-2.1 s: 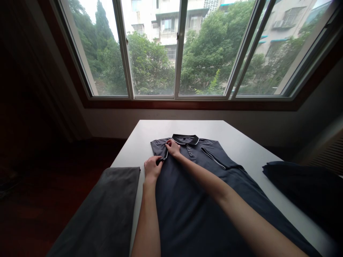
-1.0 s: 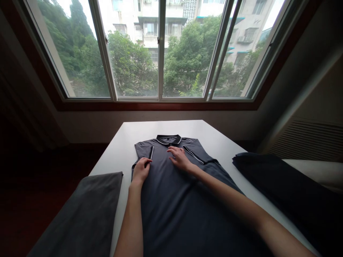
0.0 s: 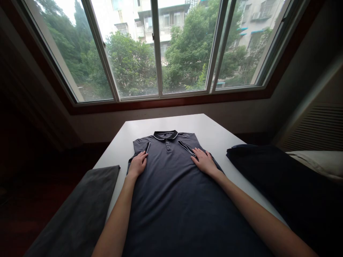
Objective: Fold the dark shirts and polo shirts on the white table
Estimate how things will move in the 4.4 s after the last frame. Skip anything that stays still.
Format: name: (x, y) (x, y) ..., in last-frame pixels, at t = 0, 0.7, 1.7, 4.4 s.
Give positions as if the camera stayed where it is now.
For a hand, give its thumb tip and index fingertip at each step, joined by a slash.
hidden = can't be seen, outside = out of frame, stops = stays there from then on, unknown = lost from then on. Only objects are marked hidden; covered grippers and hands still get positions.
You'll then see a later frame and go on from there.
dark gray polo shirt with white trim: (173, 184) (172, 185) (169, 182) (157, 177)
left hand: (146, 159)/(148, 155) (148, 160)/(147, 150) (137, 151)/(139, 149) (127, 174)/(128, 170)
right hand: (192, 157)/(192, 150) (193, 157)/(193, 150) (193, 157)/(193, 150) (129, 142)/(132, 141)

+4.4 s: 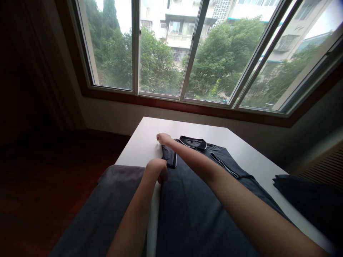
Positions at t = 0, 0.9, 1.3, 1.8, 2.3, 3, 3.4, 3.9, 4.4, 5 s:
dark gray polo shirt with white trim: (197, 194) (218, 194) (221, 196) (224, 197) (226, 197) (246, 214) (261, 226) (267, 229) (270, 233) (270, 233)
left hand: (164, 183)/(166, 179) (209, 202)/(212, 194) (216, 210)/(215, 195) (224, 218)/(223, 206) (234, 231)/(238, 216) outside/(240, 232) (240, 248)/(238, 256) outside outside/(234, 255) outside
right hand: (156, 141)/(157, 140) (188, 143)/(182, 139) (187, 144)/(184, 142) (189, 143)/(186, 140) (190, 143)/(188, 139) (220, 191)/(213, 178) outside outside outside outside

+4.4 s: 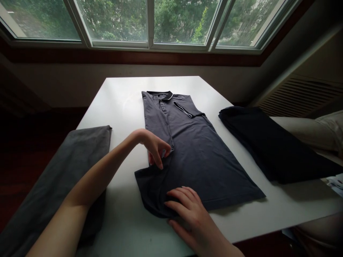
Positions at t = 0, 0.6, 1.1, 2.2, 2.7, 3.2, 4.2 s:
left hand: (162, 171)/(165, 159) (172, 170)/(183, 171) (171, 170)/(189, 165) (188, 193)/(194, 196) (189, 200)/(192, 205) (179, 172)/(189, 166) (150, 160)/(155, 151)
right hand: (174, 217)/(166, 206) (173, 212)/(166, 189) (173, 189)/(170, 174) (169, 228)/(161, 224) (166, 242)/(161, 234) (179, 229)/(169, 220) (157, 223)/(152, 225)

